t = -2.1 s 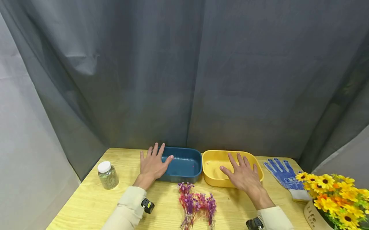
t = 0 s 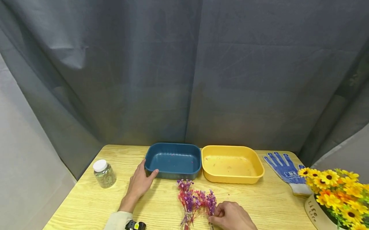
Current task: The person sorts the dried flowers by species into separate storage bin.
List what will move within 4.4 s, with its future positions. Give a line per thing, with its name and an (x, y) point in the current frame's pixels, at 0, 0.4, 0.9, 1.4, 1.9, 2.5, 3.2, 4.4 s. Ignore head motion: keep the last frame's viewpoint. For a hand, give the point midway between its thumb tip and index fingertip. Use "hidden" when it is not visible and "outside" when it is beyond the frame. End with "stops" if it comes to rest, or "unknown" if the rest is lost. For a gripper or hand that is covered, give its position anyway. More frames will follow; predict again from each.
purple dried flower sprig: (211, 204) (210, 202) (218, 192) (212, 177) (200, 163) (188, 155) (181, 149) (170, 162)
right hand: (217, 216) (218, 213) (221, 202) (217, 185) (206, 171) (194, 163) (187, 156) (186, 157)

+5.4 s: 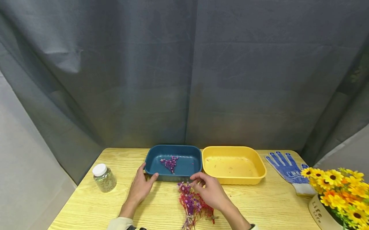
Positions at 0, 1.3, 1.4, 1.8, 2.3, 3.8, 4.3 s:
small purple dried flower sprig: (190, 204) (190, 204) (190, 204) (190, 206) (190, 206) (195, 178) (189, 162)
right hand: (196, 180) (201, 207) (201, 210) (196, 214) (196, 214) (201, 183) (196, 167)

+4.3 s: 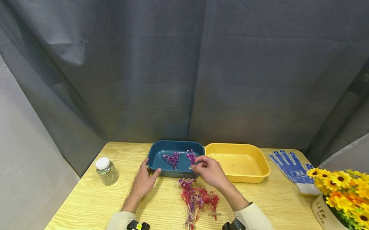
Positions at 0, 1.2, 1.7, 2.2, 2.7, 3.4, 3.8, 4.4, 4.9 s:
right hand: (199, 164) (194, 156) (193, 166) (193, 175) (197, 187) (198, 198) (197, 203) (197, 207) (198, 207)

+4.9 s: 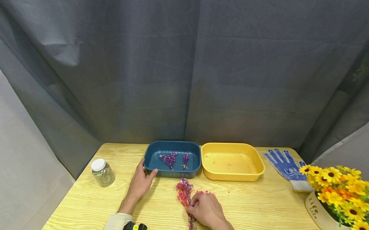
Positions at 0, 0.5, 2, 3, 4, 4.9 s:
long purple dried flower sprig: (187, 193) (192, 182) (192, 188) (195, 192) (190, 191) (192, 157)
right hand: (195, 206) (199, 194) (199, 194) (203, 202) (204, 198) (203, 168)

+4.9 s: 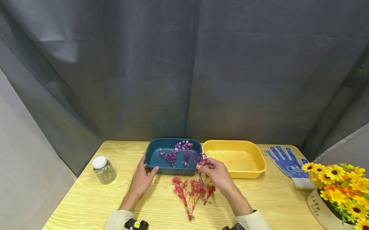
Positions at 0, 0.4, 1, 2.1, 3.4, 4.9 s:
long purple dried flower sprig: (193, 155) (189, 145) (179, 156) stops
left hand: (157, 159) (157, 160) (157, 160) (157, 160) (168, 156) (193, 197)
right hand: (204, 166) (199, 154) (194, 149) (206, 161) (231, 163) (265, 163)

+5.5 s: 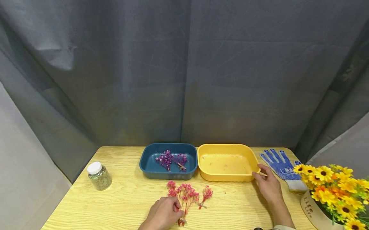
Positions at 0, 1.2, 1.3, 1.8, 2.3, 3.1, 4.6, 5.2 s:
pink dried flower sprig: (174, 194) (178, 195) (177, 195) (181, 187) (188, 190) (190, 179) (206, 151) (213, 158)
pink dried flower sprig: (188, 195) (188, 195) (188, 195) (195, 196) (194, 200) (193, 192) stops
left hand: (187, 209) (181, 207) (181, 207) (185, 199) (189, 202) (195, 193) (210, 161) (211, 157)

